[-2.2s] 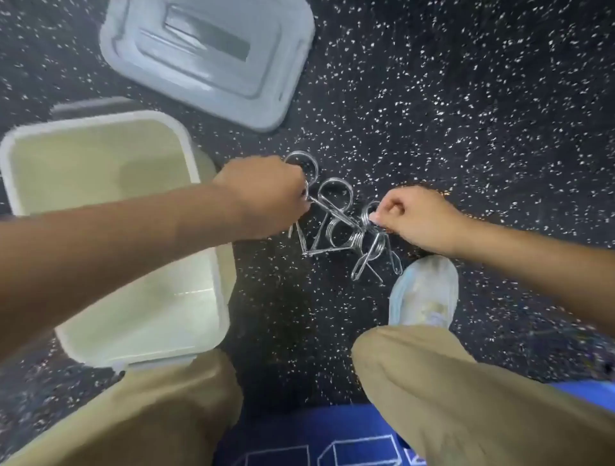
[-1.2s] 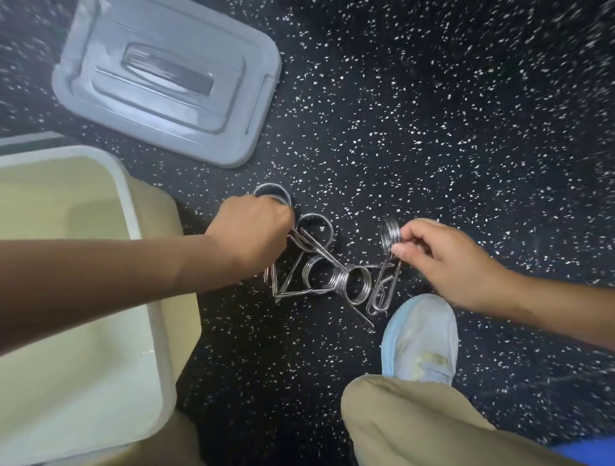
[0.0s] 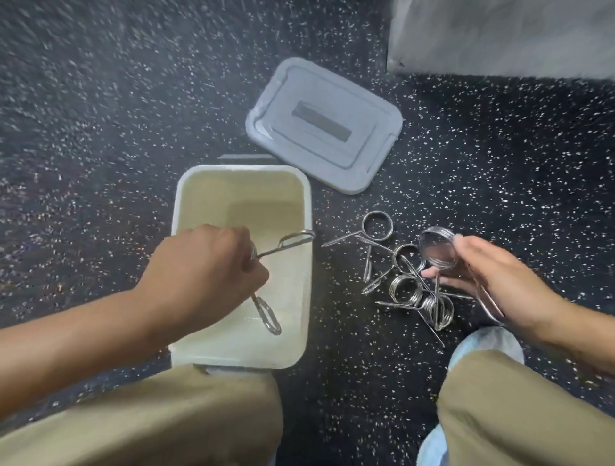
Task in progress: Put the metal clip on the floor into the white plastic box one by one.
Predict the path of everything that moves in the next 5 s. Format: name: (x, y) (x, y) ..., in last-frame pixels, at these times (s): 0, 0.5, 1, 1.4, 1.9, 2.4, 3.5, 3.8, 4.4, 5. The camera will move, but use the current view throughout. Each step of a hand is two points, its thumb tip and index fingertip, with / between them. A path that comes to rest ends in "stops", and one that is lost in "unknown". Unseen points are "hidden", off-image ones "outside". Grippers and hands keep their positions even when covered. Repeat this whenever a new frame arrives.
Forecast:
metal spring clip: (256, 264) (266, 284) (266, 295) (259, 295) stops
metal spring clip: (441, 257) (399, 269) (334, 233) (248, 201) (246, 230) (247, 223) stops
metal spring clip: (433, 311) (433, 311) (433, 311) (433, 311) (433, 311) (433, 311) (433, 311) (433, 311) (431, 307) (480, 294)
left hand: (254, 263)/(235, 268) (258, 282)/(248, 286) (253, 290)/(255, 288) (259, 282)/(249, 285) (245, 283)/(233, 291) (241, 281)/(231, 291) (325, 242)/(299, 247) (365, 251)/(335, 241) (405, 229)/(396, 214) (417, 284)/(397, 274)
right hand: (448, 235)/(432, 256) (390, 275)/(401, 269) (331, 224)/(332, 228) (231, 183)/(251, 195) (253, 214)/(251, 219) (277, 238)/(263, 232) (438, 241)/(454, 240) (437, 291)/(451, 305) (430, 299)/(448, 320) (491, 290)/(485, 303)

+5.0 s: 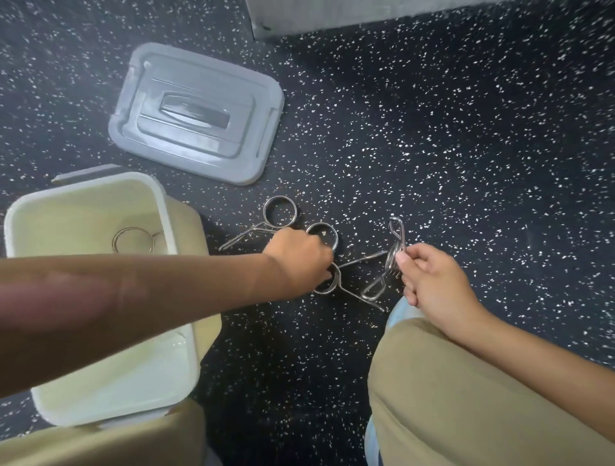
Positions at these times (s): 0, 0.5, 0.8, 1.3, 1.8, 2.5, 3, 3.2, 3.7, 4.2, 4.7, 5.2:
metal spring clip: (329, 278) (320, 277) (299, 267) (162, 287) (63, 345) (143, 320) (139, 318) stops
metal spring clip: (394, 259) (391, 238) (390, 221) (335, 239) (290, 247) (200, 227) (61, 237) (96, 245) (131, 244) (130, 252) hidden hidden
left hand: (330, 265)/(309, 259) (310, 257)/(309, 253) (290, 244)/(282, 248) (126, 264)/(97, 267) (15, 356)/outside (115, 303)/(133, 303) (107, 313)/(128, 316) (104, 313)/(127, 316) (102, 334)/(131, 328) (134, 310)/(121, 314) (137, 244)/(114, 259) (210, 210)/(190, 207)
right hand: (399, 253)/(397, 269) (397, 240)/(393, 249) (401, 225)/(391, 229) (321, 255)/(337, 266) (283, 245)/(278, 281) (171, 231)/(208, 272) (54, 236)/(80, 264) (97, 243)/(101, 263) (134, 253)/(144, 263) (132, 242)/(133, 247) (115, 171)/(164, 215) (298, 216)/(308, 231)

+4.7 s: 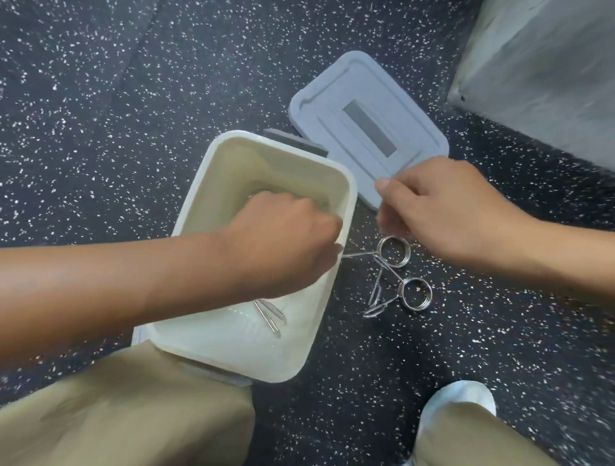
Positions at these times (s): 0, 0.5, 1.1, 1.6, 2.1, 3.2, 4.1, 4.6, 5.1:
metal spring clip: (388, 255) (388, 255) (388, 255) (395, 254) (409, 237) (256, 275) (248, 270) (232, 275) (232, 275)
metal spring clip: (409, 293) (409, 293) (406, 298) (424, 315) (452, 287) (406, 254) (288, 190) (262, 213) (257, 224)
left hand: (343, 236)/(312, 236) (419, 244)/(398, 230) (400, 243)/(413, 239) (386, 251)/(392, 256) (410, 236)/(402, 231) (254, 270)/(232, 277) (248, 276)/(239, 282) (234, 257)/(211, 268) (236, 255)/(214, 267)
right hand: (380, 175)/(389, 229) (450, 279)/(451, 295) (417, 295)/(425, 305) (433, 316)/(442, 326) (465, 286)/(466, 293) (407, 262)/(412, 257) (298, 194)/(308, 192) (288, 207)/(292, 216) (290, 220)/(282, 226)

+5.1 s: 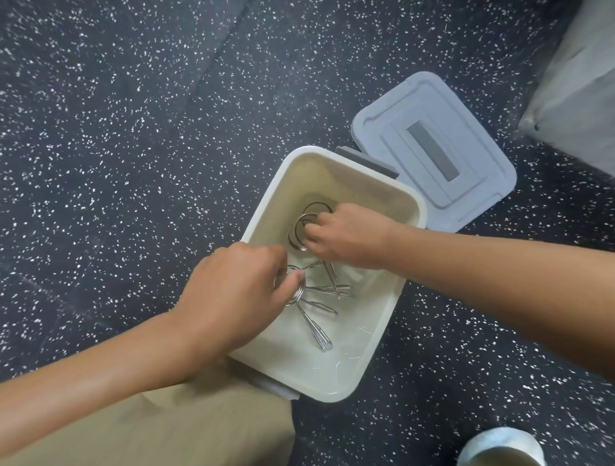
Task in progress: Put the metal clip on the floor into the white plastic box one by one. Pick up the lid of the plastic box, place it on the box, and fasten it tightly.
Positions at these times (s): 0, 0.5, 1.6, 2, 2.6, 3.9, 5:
metal spring clip: (312, 236) (308, 259) (308, 259) (308, 259) hidden hidden hidden
gray plastic lid with handle: (433, 152) (433, 152) (451, 156) (503, 163) (404, 289) (319, 268) (321, 271)
left hand: (304, 270)/(277, 277) (303, 250)/(276, 262) (319, 245)/(293, 259) (316, 236)/(284, 251) (285, 214)/(257, 233) (265, 381)/(322, 305) (364, 282)/(341, 275)
right hand: (344, 236)/(336, 240) (374, 143)/(363, 146) (461, 151)/(479, 140) (514, 164)/(538, 185) (396, 250)/(409, 254) (369, 175)/(390, 143) (400, 168)/(391, 178)

